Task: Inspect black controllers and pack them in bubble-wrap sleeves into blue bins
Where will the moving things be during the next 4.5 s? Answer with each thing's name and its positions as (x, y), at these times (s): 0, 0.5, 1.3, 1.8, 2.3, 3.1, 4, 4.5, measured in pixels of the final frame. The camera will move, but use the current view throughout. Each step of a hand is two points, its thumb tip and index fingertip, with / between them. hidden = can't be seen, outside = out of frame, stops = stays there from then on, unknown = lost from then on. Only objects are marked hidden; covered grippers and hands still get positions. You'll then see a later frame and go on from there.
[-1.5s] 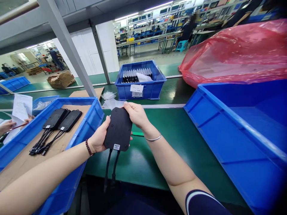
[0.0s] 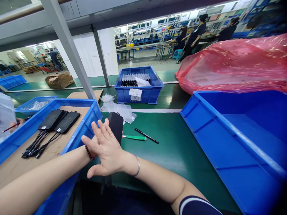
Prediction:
black controller with cables: (116, 127) (114, 125) (109, 119) (93, 108) (109, 100) (85, 109) (79, 115) (84, 122)
stack of printed paper forms: (6, 113) (6, 113) (6, 113) (6, 113) (6, 113) (10, 145) (41, 146) hidden
left hand: (103, 124)/(100, 115) (106, 114)/(121, 118) (96, 108)/(116, 110) (85, 101)/(101, 99) (59, 97)/(61, 85) (64, 132)/(60, 131) (36, 137)/(27, 130) unknown
right hand: (83, 173)/(81, 136) (125, 109)/(134, 94) (122, 110)/(125, 97) (111, 130)/(102, 125) (113, 120)/(116, 121) (89, 123)/(93, 126) (85, 132)/(89, 128) (89, 138)/(92, 137)

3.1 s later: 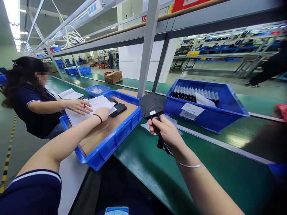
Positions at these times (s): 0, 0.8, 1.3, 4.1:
black controller with cables: (151, 106) (143, 109) (143, 116) (144, 107)
stack of printed paper forms: (92, 109) (97, 118) hidden (102, 114)
left hand: (115, 116)/(111, 114) (97, 111)/(93, 104) unknown
right hand: (151, 118)/(151, 122) (146, 123)/(146, 122) (145, 130)/(144, 131) (143, 125)/(140, 125)

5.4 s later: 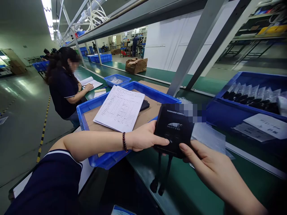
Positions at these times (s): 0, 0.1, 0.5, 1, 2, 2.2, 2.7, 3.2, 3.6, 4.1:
left hand: (174, 145)/(172, 129) (176, 146)/(174, 131) (169, 148)/(174, 133) (165, 146)/(172, 135) (170, 137)/(173, 132) (169, 137)/(170, 133) (166, 133)/(171, 131) (166, 132)/(170, 128) (163, 129)/(170, 129) (173, 135)/(178, 130)

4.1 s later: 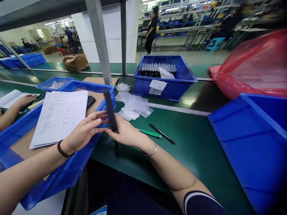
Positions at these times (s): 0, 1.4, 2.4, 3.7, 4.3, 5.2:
black controller with cables: (111, 112) (107, 106) (109, 107) (86, 107) (75, 98) (88, 109)
left hand: (102, 118)/(108, 112) (102, 116)/(100, 104) (103, 117)/(101, 104) (85, 106)/(86, 105) (69, 95)/(71, 94) unknown
right hand: (106, 131)/(106, 116) (111, 125)/(112, 115) (112, 126)/(111, 116) (132, 118)/(131, 113) (132, 117)/(133, 118) (147, 117)/(147, 117)

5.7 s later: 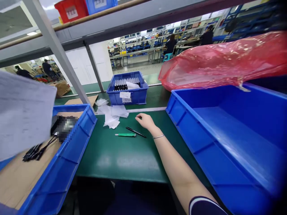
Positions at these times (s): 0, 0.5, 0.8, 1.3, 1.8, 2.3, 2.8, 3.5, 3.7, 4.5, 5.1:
black pen: (136, 132) (133, 130) (132, 129) (129, 127) (126, 128) (126, 130) (126, 132) (134, 126) (135, 128) (123, 135) (126, 130)
green utility knife: (126, 135) (126, 135) (126, 135) (126, 135) (126, 135) (121, 133) (121, 133) (126, 123) stops
small white paper slip: hidden hidden (114, 124) (114, 124) (114, 123) (109, 119) (106, 118) (115, 124) (125, 128) (123, 138) (122, 138)
right hand: (136, 117)/(136, 118) (161, 104)/(162, 97) (167, 118)/(168, 109) (131, 129)/(131, 128) (126, 130)/(125, 130) (127, 132)/(125, 132) (126, 133)/(125, 133) (128, 122)/(127, 124) (128, 121)/(127, 123) (124, 137)/(122, 135) (123, 129)/(122, 131)

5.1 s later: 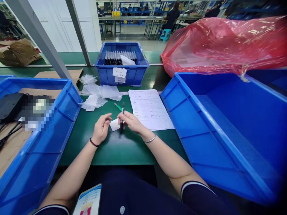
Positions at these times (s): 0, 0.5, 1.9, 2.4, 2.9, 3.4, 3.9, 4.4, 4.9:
black pen: (122, 118) (121, 113) (129, 112) (128, 115) (128, 114) (128, 115) stops
small white paper slip: (115, 125) (115, 125) (121, 124) stops
left hand: (110, 122)/(112, 115) (112, 122)/(112, 123) (117, 132)/(120, 131) stops
right hand: (118, 116)/(115, 117) (122, 114)/(117, 114) (120, 114)/(120, 113) (120, 118)/(120, 118) (121, 119)/(120, 119) (121, 120)/(121, 120) (122, 120)/(123, 121) stops

